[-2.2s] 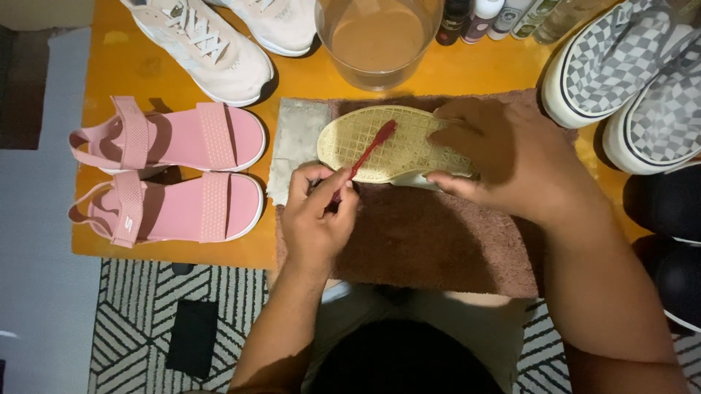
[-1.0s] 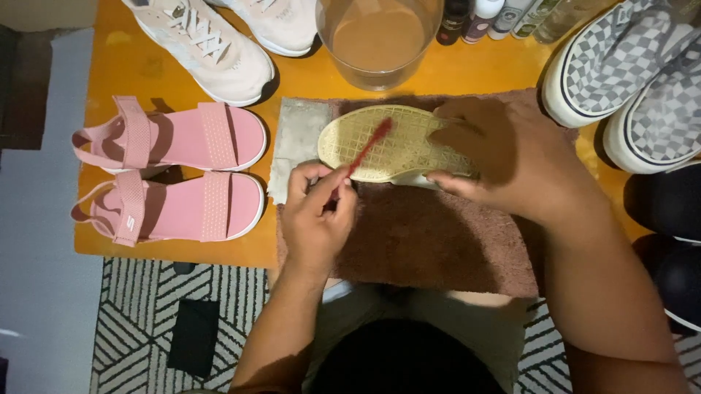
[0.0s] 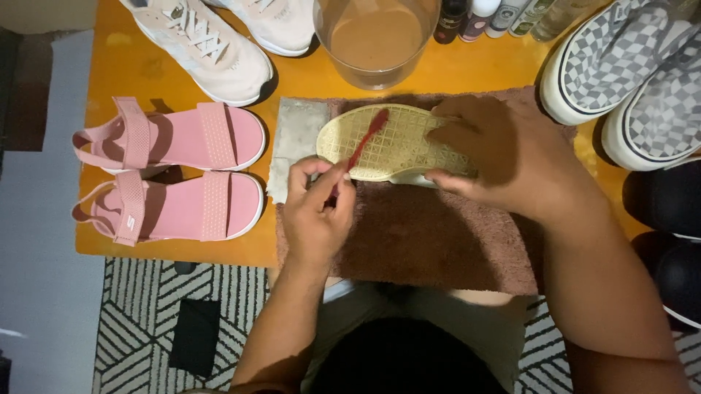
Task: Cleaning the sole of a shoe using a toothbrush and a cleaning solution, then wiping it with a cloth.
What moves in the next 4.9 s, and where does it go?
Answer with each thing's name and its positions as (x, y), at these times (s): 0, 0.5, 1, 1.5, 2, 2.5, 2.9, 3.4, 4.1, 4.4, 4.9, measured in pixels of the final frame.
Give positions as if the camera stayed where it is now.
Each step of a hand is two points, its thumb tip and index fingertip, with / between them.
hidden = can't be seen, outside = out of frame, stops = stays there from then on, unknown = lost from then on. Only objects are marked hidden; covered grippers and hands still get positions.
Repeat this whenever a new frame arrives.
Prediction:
red toothbrush: (359, 149) (356, 144) (355, 142) (361, 159) (356, 176) (344, 176) (356, 189) (341, 190) (343, 201) (339, 203) (344, 209)
shoe with cream sole: (402, 143) (406, 143) (408, 144) (408, 145) (408, 146) (407, 146) (406, 146) (407, 146) (409, 152) (408, 156) (406, 158)
left hand: (345, 180)/(344, 165) (343, 180)/(346, 159) (345, 174)/(346, 153) (351, 193)/(352, 170) (345, 207)/(348, 185) (329, 209)/(332, 190) (339, 220)/(342, 202) (328, 224)/(328, 204) (328, 227)/(332, 211) (324, 229)/(327, 213) (330, 231)/(332, 218)

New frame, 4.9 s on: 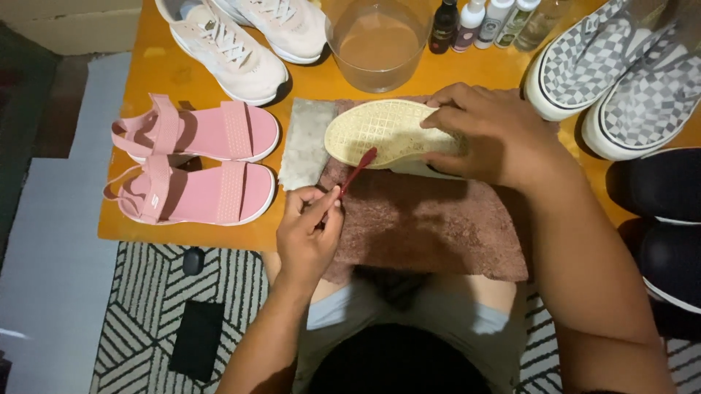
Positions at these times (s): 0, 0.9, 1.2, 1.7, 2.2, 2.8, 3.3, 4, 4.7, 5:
red toothbrush: (348, 182) (332, 180) (330, 183) (341, 190) (341, 190) (342, 191) (334, 186) (347, 189) (342, 180) (342, 179)
left hand: (335, 204)/(337, 188) (323, 208)/(326, 190) (319, 210)/(321, 192) (330, 219)/(335, 201) (332, 217)/(332, 200) (332, 217)/(334, 201) (321, 216)/(325, 197) (334, 216)/(336, 199) (330, 205)/(331, 188) (329, 204)/(332, 187)

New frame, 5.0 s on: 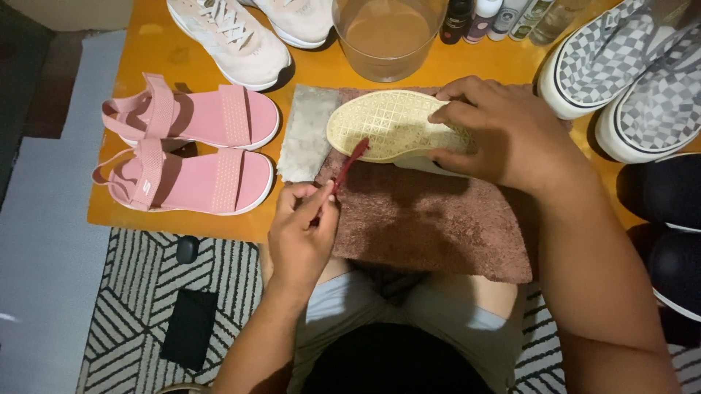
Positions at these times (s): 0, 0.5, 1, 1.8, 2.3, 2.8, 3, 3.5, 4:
red toothbrush: (342, 175) (352, 178) (354, 176) (349, 166) (347, 162) (352, 159) (361, 161) (359, 157) (353, 145)
left hand: (329, 201)/(332, 184) (341, 205)/(342, 187) (343, 201)/(345, 183) (337, 197)/(339, 176) (332, 189)/(336, 171) (339, 187)/(342, 168) (345, 187)/(350, 170) (349, 185)/(348, 175) (340, 174)/(342, 154)

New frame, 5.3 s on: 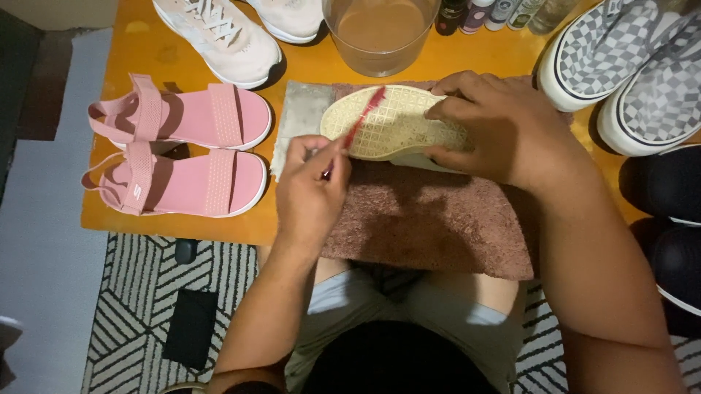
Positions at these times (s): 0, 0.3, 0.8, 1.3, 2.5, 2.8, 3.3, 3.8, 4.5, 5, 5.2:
red toothbrush: (355, 129) (352, 125) (364, 121) (366, 123) (353, 130) (353, 138) (360, 153) (353, 160) (348, 169) (357, 177) (343, 172)
left hand: (346, 157)/(347, 139) (343, 151)/(343, 133) (354, 152)/(356, 131) (356, 156)/(357, 133) (342, 162)/(343, 140) (340, 170)/(342, 149) (344, 180)/(347, 163) (340, 188)/(343, 168) (339, 199)/(340, 179) (341, 206)/(344, 186) (332, 203)/(332, 183)

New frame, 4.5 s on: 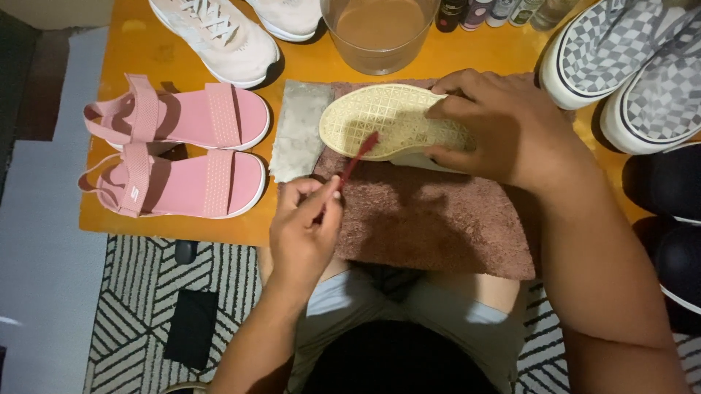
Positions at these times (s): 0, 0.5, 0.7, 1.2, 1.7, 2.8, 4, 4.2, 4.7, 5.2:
red toothbrush: (348, 170) (358, 178) (344, 174) (338, 175) (343, 181) (339, 184) (329, 183) (334, 187) (325, 181) (323, 180)
left hand: (340, 201)/(340, 180) (341, 207)/(344, 187) (333, 204)/(332, 185) (324, 205)/(326, 185) (331, 210)/(332, 192) (328, 215)/(328, 195) (321, 216)/(318, 194) (322, 215)/(324, 197) (319, 213)/(316, 193) (309, 208)/(311, 189)

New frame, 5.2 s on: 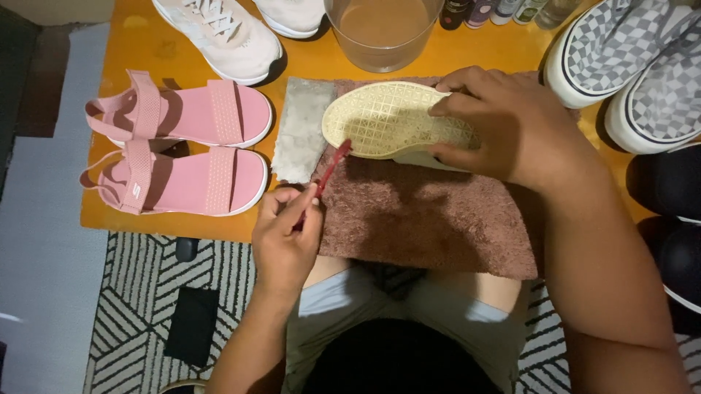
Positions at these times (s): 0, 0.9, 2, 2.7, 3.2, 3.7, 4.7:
red toothbrush: (325, 177) (338, 163) (350, 153) (353, 147) (348, 139) (355, 139) (363, 128)
left hand: (311, 206)/(314, 186) (327, 197)/(328, 174) (336, 185)/(339, 166) (344, 178)/(344, 157) (332, 171)/(335, 153) (342, 170)/(343, 148) (350, 157)/(354, 139)

